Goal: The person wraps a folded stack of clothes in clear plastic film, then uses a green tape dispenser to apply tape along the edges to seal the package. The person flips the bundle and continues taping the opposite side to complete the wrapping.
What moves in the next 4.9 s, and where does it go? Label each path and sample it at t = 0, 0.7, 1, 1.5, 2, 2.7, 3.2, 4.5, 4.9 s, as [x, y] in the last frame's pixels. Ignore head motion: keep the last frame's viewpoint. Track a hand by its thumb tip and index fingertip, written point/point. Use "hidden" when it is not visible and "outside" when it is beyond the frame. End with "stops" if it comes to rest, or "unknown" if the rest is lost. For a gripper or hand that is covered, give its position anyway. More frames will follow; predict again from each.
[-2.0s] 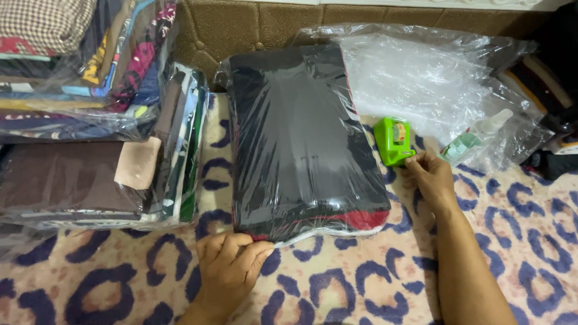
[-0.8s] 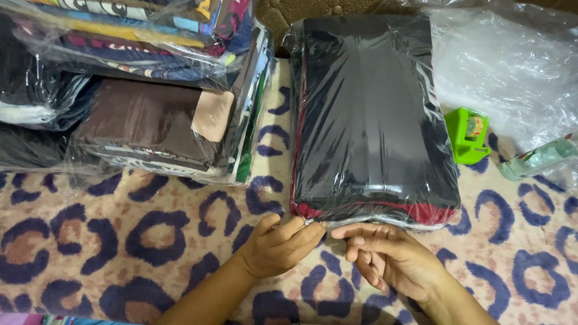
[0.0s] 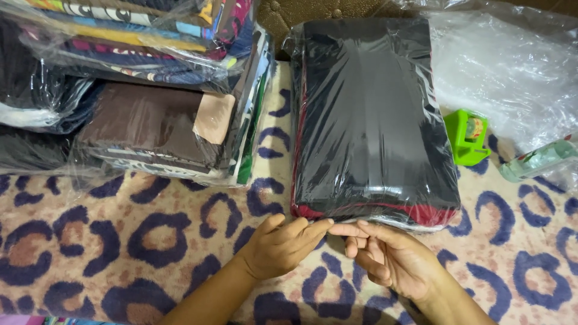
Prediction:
left hand: [324, 230]/[326, 226] [323, 224]/[317, 232] [324, 222]/[312, 239] [326, 227]/[306, 241] [323, 230]/[308, 236] [317, 225]/[313, 235] [321, 222]/[317, 231] [317, 230]/[317, 224] [318, 226]/[322, 216]
right hand: [361, 224]/[330, 229] [359, 231]/[329, 231] [354, 233]/[331, 231] [337, 231]/[338, 242] [329, 246]/[332, 227] [329, 245]/[330, 246] [345, 248]/[348, 247] [336, 229]/[330, 226] [333, 228]/[333, 224]

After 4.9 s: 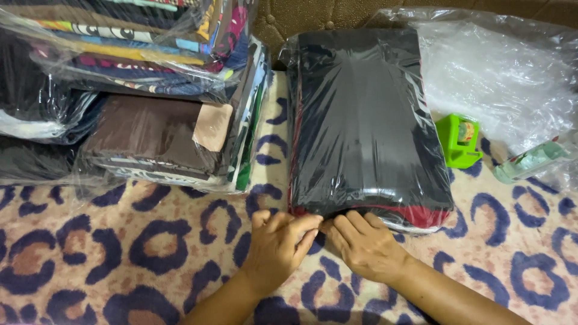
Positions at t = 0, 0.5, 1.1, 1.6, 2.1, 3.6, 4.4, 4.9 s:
left hand: [315, 228]/[317, 217] [313, 217]/[308, 207] [328, 225]/[319, 223] [328, 218]/[318, 223] [315, 222]/[314, 221] [319, 217]/[317, 225] [319, 221]/[314, 224] [321, 222]/[310, 225]
right hand: [328, 229]/[328, 225] [328, 229]/[328, 231] [352, 243]/[357, 230] [479, 158]/[485, 151] [469, 145]/[471, 149] [465, 196]/[468, 201] [330, 238]/[328, 228] [334, 233]/[329, 222]

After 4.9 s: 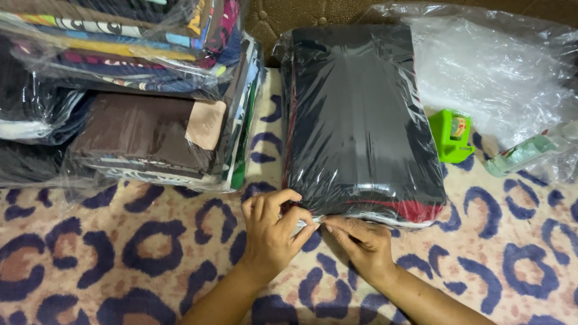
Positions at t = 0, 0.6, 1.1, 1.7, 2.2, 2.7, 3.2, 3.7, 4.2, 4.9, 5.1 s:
plastic-wrapped stack of black and gray clothes: [360, 125] [360, 126] [362, 126] [362, 126] [363, 126] [364, 129] [364, 129] [360, 139] [366, 211] [412, 196] [379, 209]
left hand: [318, 219]/[306, 222] [322, 219]/[306, 224] [321, 212]/[282, 179] [327, 213]/[299, 179] [321, 210]/[301, 176] [289, 231]/[293, 187] [277, 195]/[273, 153] [297, 171]/[303, 137] [277, 221]/[294, 203] [310, 140]/[305, 115] [322, 106]/[290, 127]
right hand: [331, 230]/[325, 219] [343, 231]/[329, 215] [361, 230]/[358, 212] [339, 238]/[322, 220] [342, 238]/[320, 219] [402, 235]/[459, 200] [437, 210]/[444, 168] [393, 163]/[430, 121] [394, 212]/[426, 165] [490, 175]/[457, 156] [438, 134]/[425, 142]

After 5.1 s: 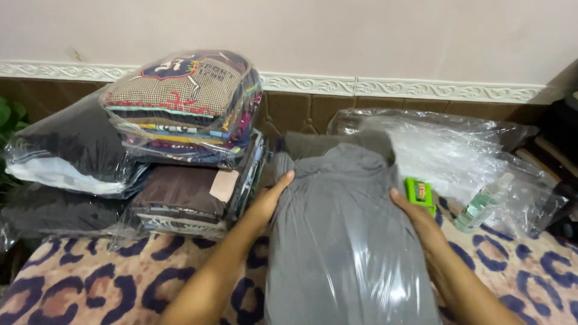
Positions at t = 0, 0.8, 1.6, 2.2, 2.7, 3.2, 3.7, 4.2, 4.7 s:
plastic-wrapped stack of black and gray clothes: [345, 239] [340, 236] [342, 237] [335, 191] [337, 194] [336, 192] [336, 192] [332, 194] [333, 189]
left hand: [303, 170]/[286, 189] [313, 188]/[288, 154] [292, 315]/[286, 272] [282, 219]/[288, 212] [301, 271]/[295, 261] [248, 284]/[235, 292] [251, 269]/[237, 272] [416, 266]/[418, 261] [404, 237]/[409, 251]
right hand: [384, 187]/[386, 198] [398, 191]/[411, 157] [414, 283]/[405, 274] [384, 221]/[375, 225] [393, 272]/[396, 234] [430, 302]/[429, 299] [430, 303]/[432, 307] [413, 297]/[417, 301] [394, 289]/[396, 301]

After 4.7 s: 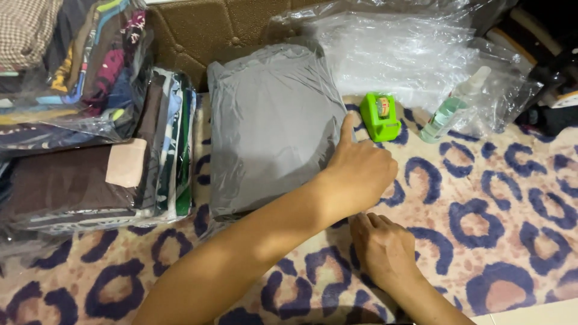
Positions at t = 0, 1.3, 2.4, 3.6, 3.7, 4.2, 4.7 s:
plastic-wrapped stack of black and gray clothes: [275, 131] [278, 134] [276, 133] [280, 138] [281, 138] [287, 139] [288, 140]
left hand: [366, 172]/[373, 185] [331, 189]/[354, 161] [326, 192]/[354, 162] [332, 189]/[360, 169] [338, 196]/[354, 192] [350, 225]/[342, 224] [344, 228]/[352, 226]
right hand: [362, 223]/[365, 235] [401, 132]/[403, 122] [399, 116]/[396, 119] [395, 141]/[396, 145] [403, 145]/[401, 147] [379, 238]/[381, 242] [356, 236]/[358, 241]

